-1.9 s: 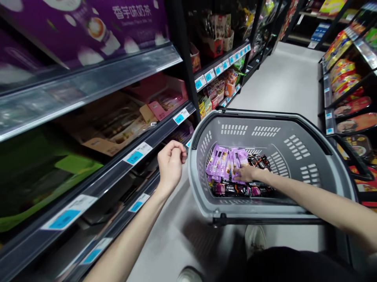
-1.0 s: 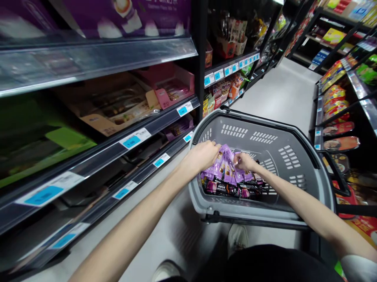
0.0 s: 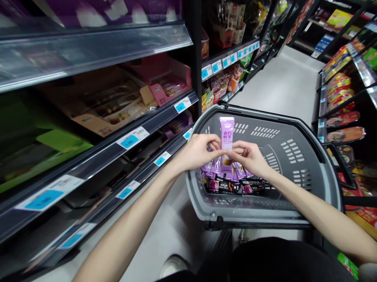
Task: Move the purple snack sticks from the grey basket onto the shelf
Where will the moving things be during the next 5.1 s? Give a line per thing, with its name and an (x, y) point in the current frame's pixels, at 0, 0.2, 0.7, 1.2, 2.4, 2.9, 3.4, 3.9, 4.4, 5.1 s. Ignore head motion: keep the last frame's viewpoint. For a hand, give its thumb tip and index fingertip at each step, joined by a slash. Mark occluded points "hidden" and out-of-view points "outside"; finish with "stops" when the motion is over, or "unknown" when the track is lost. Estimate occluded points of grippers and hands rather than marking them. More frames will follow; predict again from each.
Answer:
purple snack stick: (227, 141) (226, 142) (226, 142) (226, 143) (226, 143) (226, 143) (224, 142) (228, 141) (230, 143) (238, 138)
left hand: (227, 152)/(223, 151) (225, 152)/(221, 151) (223, 149)/(221, 151) (223, 149)/(222, 151) (223, 149)/(221, 151) (223, 149)/(221, 150) (228, 152)/(221, 150) (222, 149)/(223, 152) (224, 150)/(223, 153) (220, 144)/(227, 144)
right hand: (226, 153)/(225, 152) (223, 158)/(221, 152) (225, 154)/(220, 151) (226, 153)/(219, 151) (225, 154)/(218, 151) (225, 153)/(220, 151) (226, 152)/(219, 147) (223, 154)/(228, 147) (223, 153)/(226, 151) (233, 141)/(235, 140)

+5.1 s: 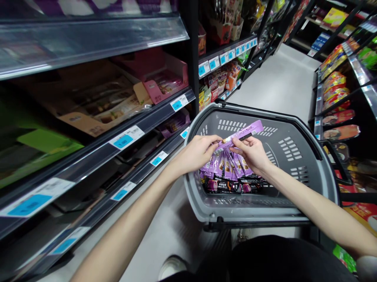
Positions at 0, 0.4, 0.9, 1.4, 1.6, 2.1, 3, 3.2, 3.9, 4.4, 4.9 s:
purple snack stick: (237, 137) (238, 137) (238, 135) (235, 143) (238, 139) (236, 133) (214, 184) (210, 173) (227, 146) stops
left hand: (219, 144)/(225, 142) (218, 142)/(226, 140) (221, 143)/(226, 141) (224, 149)/(230, 145) (227, 148)/(227, 146) (220, 143)/(220, 145) (217, 144)/(222, 145) (215, 142)/(223, 143) (224, 153)/(224, 148) (226, 157)/(222, 151) (226, 156)/(222, 150)
right hand: (232, 140)/(234, 139) (231, 142)/(234, 139) (232, 141)/(235, 135) (237, 140)/(236, 132) (233, 140)/(233, 130) (228, 145)/(227, 142) (221, 182)/(212, 182) (212, 179)/(214, 182) (225, 157)/(226, 157) (226, 157)/(226, 161) (225, 164)/(222, 158)

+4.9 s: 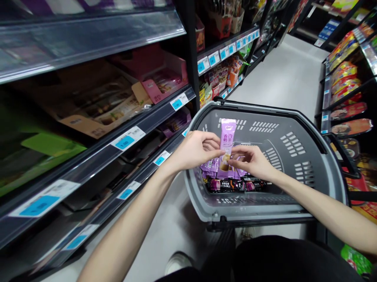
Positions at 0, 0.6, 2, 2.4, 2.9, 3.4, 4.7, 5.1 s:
purple snack stick: (226, 147) (217, 139) (161, 171) (180, 123) hidden hidden hidden hidden
purple snack stick: hidden hidden hidden hidden hidden hidden (241, 160) (233, 140)
left hand: (227, 156)/(222, 150) (224, 157)/(231, 135) (160, 181)/(161, 169) (172, 133)/(176, 120) (180, 119)/(180, 111) (178, 127)/(179, 118) (221, 161)/(220, 161) (223, 136)/(223, 140)
right hand: (226, 164)/(223, 158) (226, 169)/(225, 161) (229, 168)/(226, 172) (227, 174)/(224, 182) unknown

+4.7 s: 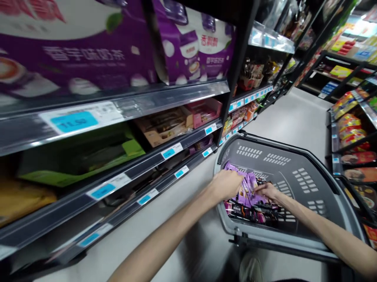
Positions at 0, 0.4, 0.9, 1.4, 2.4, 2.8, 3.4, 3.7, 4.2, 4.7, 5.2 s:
purple snack stick: (252, 186) (252, 166) (246, 171) (247, 174) (246, 176) (246, 177) (247, 176) (246, 175) (246, 170) stops
left hand: (240, 182)/(238, 183) (246, 161)/(243, 164) (249, 175)/(240, 176) (245, 173)/(239, 178) (247, 178)/(240, 181) (243, 177)/(237, 181) (243, 176)/(241, 180) (244, 175)/(241, 177) (248, 172)/(241, 170) (249, 166)/(241, 167) (251, 165)/(239, 169)
right hand: (254, 192)/(254, 191) (253, 183)/(259, 171) (243, 193)/(245, 184) (247, 181)/(245, 189) (249, 179)/(248, 182) (249, 179)/(250, 183) (250, 178)/(249, 181) (251, 178)/(247, 178) (246, 189)/(245, 180) (242, 194)/(245, 189) (245, 186)/(242, 189)

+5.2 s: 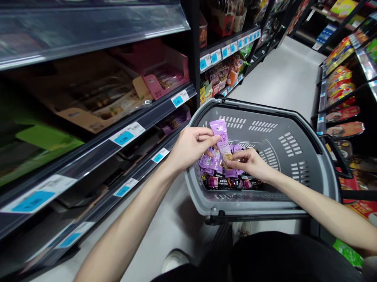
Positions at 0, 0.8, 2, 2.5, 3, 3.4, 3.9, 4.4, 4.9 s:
purple snack stick: (224, 147) (224, 144) (240, 141) (243, 141) (242, 143) (241, 142) (242, 143) (243, 148) (245, 147)
left hand: (228, 138)/(217, 145) (227, 135)/(221, 140) (226, 149)/(229, 147) (223, 143)/(227, 140) (220, 142)/(224, 141) (218, 140)/(220, 141) (220, 143)/(226, 141) (224, 150)/(230, 150) (222, 148)/(229, 148)
right hand: (225, 163)/(224, 166) (229, 167)/(227, 161) (229, 155)/(229, 157) (241, 138)/(232, 146) (243, 142)/(235, 145) (243, 145)/(236, 144) (242, 146)/(241, 144) (235, 155)/(239, 152) (232, 154)/(233, 151)

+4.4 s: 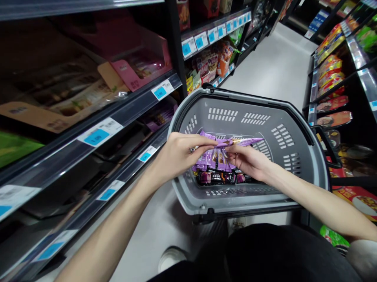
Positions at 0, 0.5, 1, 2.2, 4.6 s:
left hand: (211, 145)/(219, 145) (210, 143)/(219, 143) (218, 148)/(222, 143) (217, 166)/(210, 170) (166, 116)/(165, 112)
right hand: (225, 151)/(229, 146) (222, 149)/(222, 146) (224, 152)/(227, 145) (220, 151)/(220, 148) (215, 152)/(217, 165)

